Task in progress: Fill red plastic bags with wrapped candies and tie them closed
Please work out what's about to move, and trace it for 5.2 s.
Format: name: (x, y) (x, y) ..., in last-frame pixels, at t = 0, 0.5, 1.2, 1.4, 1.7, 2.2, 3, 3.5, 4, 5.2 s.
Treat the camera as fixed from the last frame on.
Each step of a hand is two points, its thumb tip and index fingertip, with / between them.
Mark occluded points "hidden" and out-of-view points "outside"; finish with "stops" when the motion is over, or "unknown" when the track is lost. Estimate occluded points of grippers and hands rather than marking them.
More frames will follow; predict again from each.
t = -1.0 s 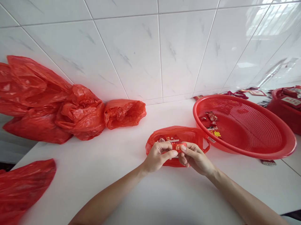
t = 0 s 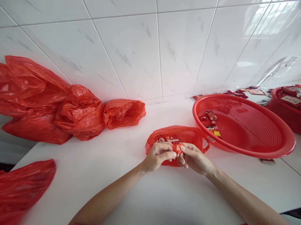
red plastic bag: (175, 141) (175, 141) (175, 141) (175, 141) (173, 146) (168, 144) (165, 140) (165, 140) (165, 140) (163, 143)
orange-red candy with gold print: (177, 149) (171, 136) (165, 144) (163, 146) (159, 149) stops
dark red square candy packet: (174, 142) (174, 142) (174, 149) (175, 148) (180, 140) (176, 139) stops
dark red candy with round white label: (161, 140) (161, 140) (161, 140) (161, 140) (161, 140) (161, 140) (172, 143) (175, 147) (175, 145) (161, 137)
left hand: (176, 153)/(172, 162) (165, 136)/(163, 146) (166, 148)/(171, 140) (165, 149)/(168, 151) (163, 154)/(169, 141) (152, 149)/(157, 139) (168, 147)/(174, 138) (174, 147)/(175, 143) (173, 145)/(173, 139) (136, 145)/(145, 138)
right hand: (180, 146)/(182, 157) (184, 140)/(185, 149) (174, 154)/(171, 142) (177, 151)/(171, 145) (184, 142)/(179, 133) (178, 150)/(175, 135) (176, 144)/(173, 138) (178, 144)/(179, 144) (180, 145)/(180, 145) (188, 139)/(184, 129)

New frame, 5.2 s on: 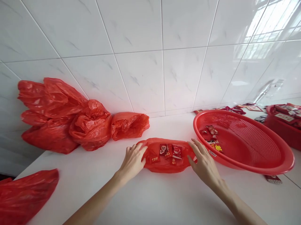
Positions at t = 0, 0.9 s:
left hand: (140, 157)/(148, 150) (128, 123)/(141, 122)
right hand: (191, 153)/(186, 142) (199, 124)/(199, 129)

